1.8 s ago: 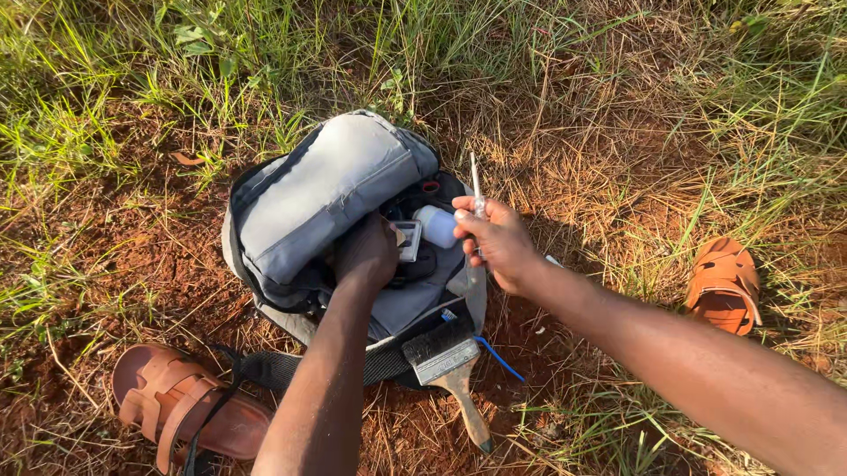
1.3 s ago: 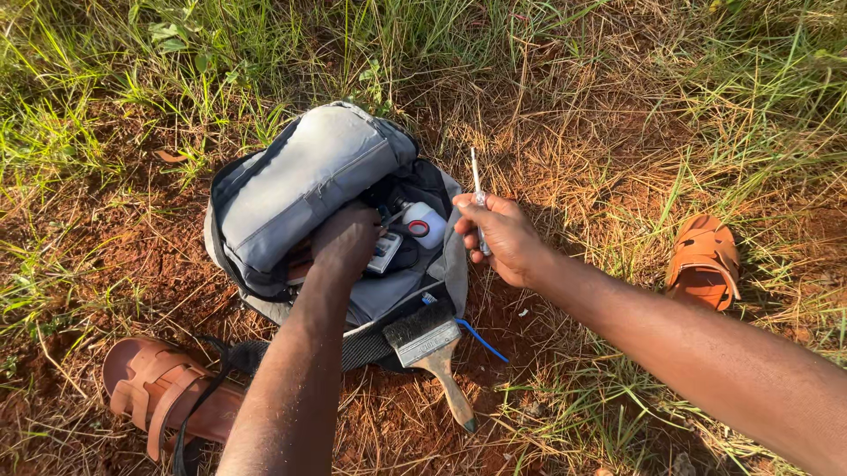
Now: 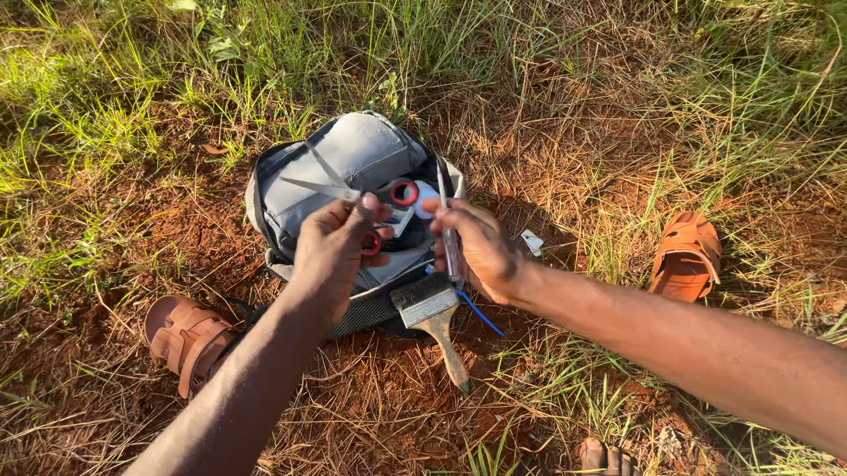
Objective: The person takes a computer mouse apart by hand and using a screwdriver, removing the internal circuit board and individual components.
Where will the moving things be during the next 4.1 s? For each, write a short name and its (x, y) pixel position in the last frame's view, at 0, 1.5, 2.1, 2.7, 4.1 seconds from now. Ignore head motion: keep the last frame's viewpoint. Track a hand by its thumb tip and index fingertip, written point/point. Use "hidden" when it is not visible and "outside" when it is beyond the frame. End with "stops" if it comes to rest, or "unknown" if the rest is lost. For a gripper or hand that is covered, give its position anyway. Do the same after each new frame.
clear-handled screwdriver: (447, 227) (388, 331) (417, 232) (474, 223) (449, 223)
scissors with red and black handles: (355, 197) (367, 331) (363, 340) stops
small cassette case: (394, 218) (394, 218) (394, 218) (401, 199) hidden
left hand: (369, 201)/(381, 216) (371, 339)/(365, 342) (351, 306)/(345, 306) (405, 231)/(394, 204) (379, 211)/(376, 205)
right hand: (445, 216)/(426, 212) (379, 306)/(379, 285) (448, 213)/(450, 215) (443, 171)/(443, 180) (420, 192)/(414, 199)

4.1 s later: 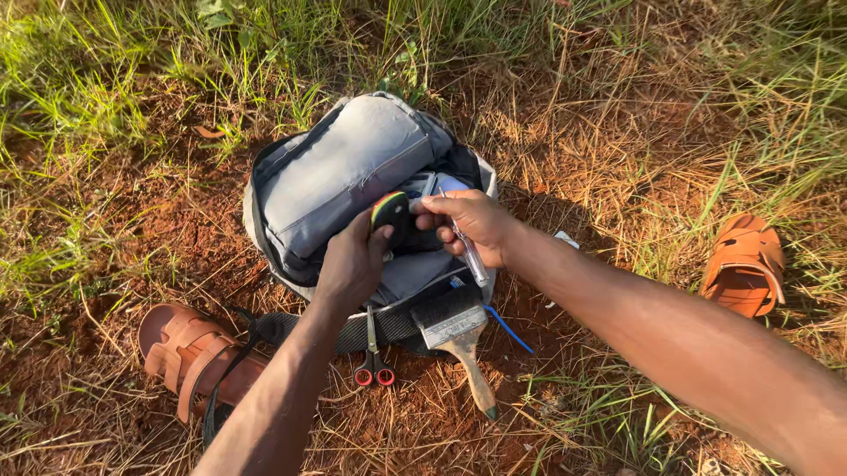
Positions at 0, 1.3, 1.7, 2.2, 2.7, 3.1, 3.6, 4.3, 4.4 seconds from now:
clear-handled screwdriver: (463, 241) outside outside outside outside outside outside outside outside
red and black computer mouse: (390, 217) (507, 437) (497, 443) (491, 440) (497, 445) (500, 467) outside outside outside
left hand: (386, 230)/(382, 220) (438, 443)/(518, 399) (427, 455)/(500, 402) (425, 453)/(495, 401) (440, 463)/(505, 413) outside/(496, 412) outside/(517, 441) outside/(496, 419) outside/(494, 419)
right hand: (432, 206)/(424, 213) outside/(767, 475) outside outside outside outside outside outside outside

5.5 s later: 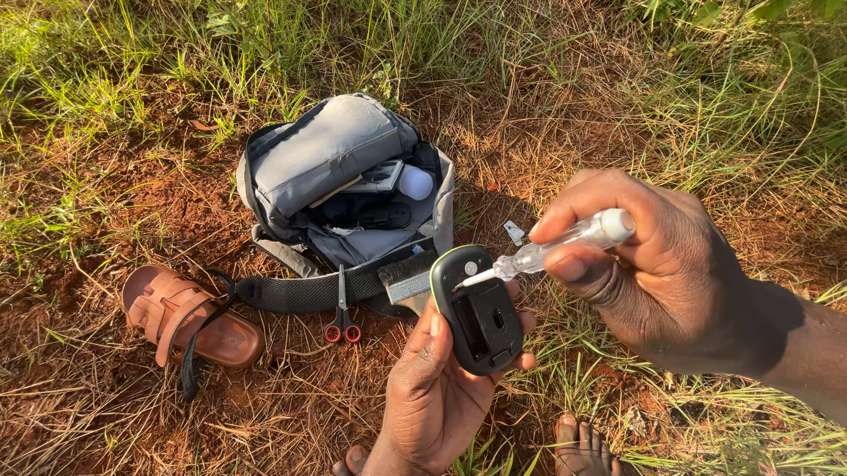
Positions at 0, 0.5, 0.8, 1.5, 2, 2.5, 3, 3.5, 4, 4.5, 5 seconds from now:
clear-handled screwdriver: (549, 253) (551, 229) (596, 203) (575, 234) (568, 264) (569, 258) (540, 303) (560, 306) (590, 289) (567, 325) (554, 356)
red and black computer mouse: (476, 309) (498, 322) (468, 302) (471, 301) (474, 304) (476, 302) (470, 300) (475, 303) stops
left hand: (436, 313)/(472, 267) (463, 320)/(504, 278) (424, 309)/(460, 258) (426, 312)/(465, 265) (433, 313)/(470, 265) (451, 321)/(457, 263) (433, 313)/(461, 263) (434, 314)/(464, 263) (444, 318)/(471, 261) (447, 316)/(473, 269) (442, 316)/(475, 272)
right hand: (557, 274)/(545, 234) (558, 221)/(552, 220) (625, 198)/(605, 179) (597, 238)/(579, 213) (599, 291)/(579, 240) (583, 277)/(570, 235) (555, 344)/(547, 301) (575, 358)/(569, 305) (615, 321)/(601, 270) (585, 360)/(577, 312) (562, 414)/(565, 360)

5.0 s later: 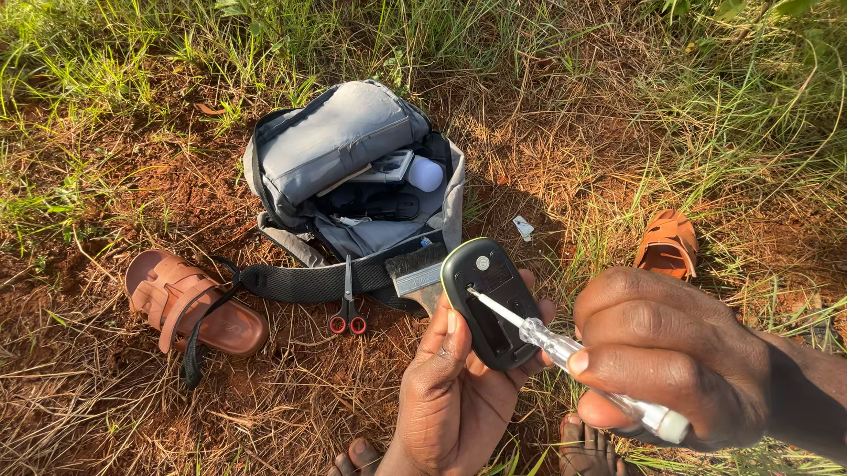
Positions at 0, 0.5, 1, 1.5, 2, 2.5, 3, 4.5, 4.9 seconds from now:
clear-handled screwdriver: (574, 357) (620, 223) (572, 233) (584, 298) (628, 276) (596, 293) (600, 308) (546, 243) (541, 269)
red and black computer mouse: (491, 303) (500, 302) (480, 290) (478, 291) (480, 292) (483, 292) (487, 294) (439, 289) (434, 289)
left hand: (453, 311)/(487, 267) (457, 306)/(497, 256) (442, 294)/(470, 249) (434, 298)/(468, 251) (438, 297)/(474, 250) (438, 300)/(474, 250) (443, 301)/(479, 250) (410, 288)/(447, 270) (385, 290)/(438, 255)
right hand: (580, 417)/(587, 362) (667, 228)/(639, 202) (590, 240)/(572, 218) (591, 342)/(592, 287) (635, 302)/(630, 256) (603, 341)/(601, 278) (615, 352)/(615, 300) (575, 263)/(547, 229) (543, 294)/(538, 254)

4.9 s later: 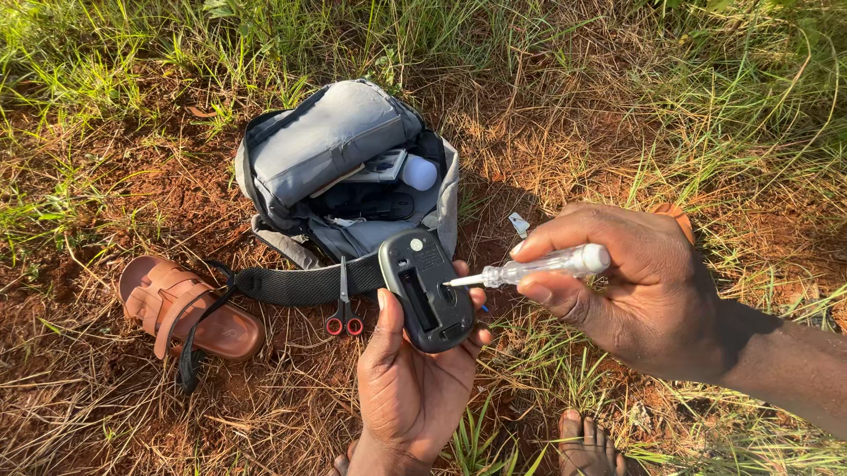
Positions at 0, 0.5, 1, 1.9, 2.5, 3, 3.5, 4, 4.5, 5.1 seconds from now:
clear-handled screwdriver: (532, 268) (526, 264) (515, 298) (519, 286) (575, 377) (534, 378) (507, 377) (502, 358) (506, 346) (525, 315)
right hand: (534, 294)/(529, 254) (521, 289)/(518, 249) (509, 338)/(503, 293) (516, 316)/(508, 284) (569, 425)/(566, 374) (528, 430)/(527, 385) (505, 434)/(492, 388) (498, 428)/(481, 365) (508, 413)/(489, 349) (518, 372)/(501, 311)

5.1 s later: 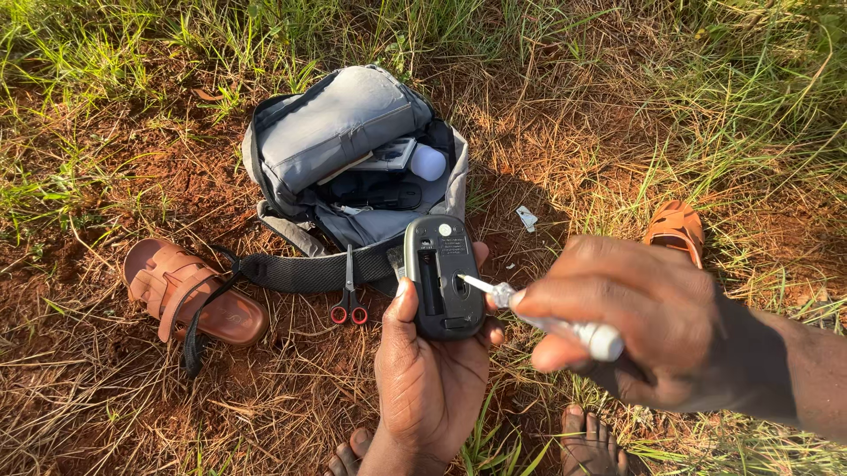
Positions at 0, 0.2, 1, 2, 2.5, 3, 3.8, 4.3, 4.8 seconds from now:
clear-handled screwdriver: (539, 309) (531, 322) (509, 391) (577, 248) (531, 277) (548, 265) (580, 270) (578, 277) (565, 348)
left hand: (399, 279)/(441, 239) (406, 282)/(450, 246) (383, 288)/(430, 238) (395, 280)/(419, 231) (435, 287)/(430, 256) (443, 290)/(427, 255) (474, 302)/(434, 253) (478, 299)/(436, 254) (495, 306)/(447, 256)
right hand: (529, 367)/(514, 305) (532, 389)/(517, 317) (533, 473)/(507, 426) (628, 178)/(580, 236) (487, 309)/(491, 307) (510, 271)/(506, 284) (523, 288)/(510, 276) (517, 288)/(516, 277) (519, 333)/(506, 302)

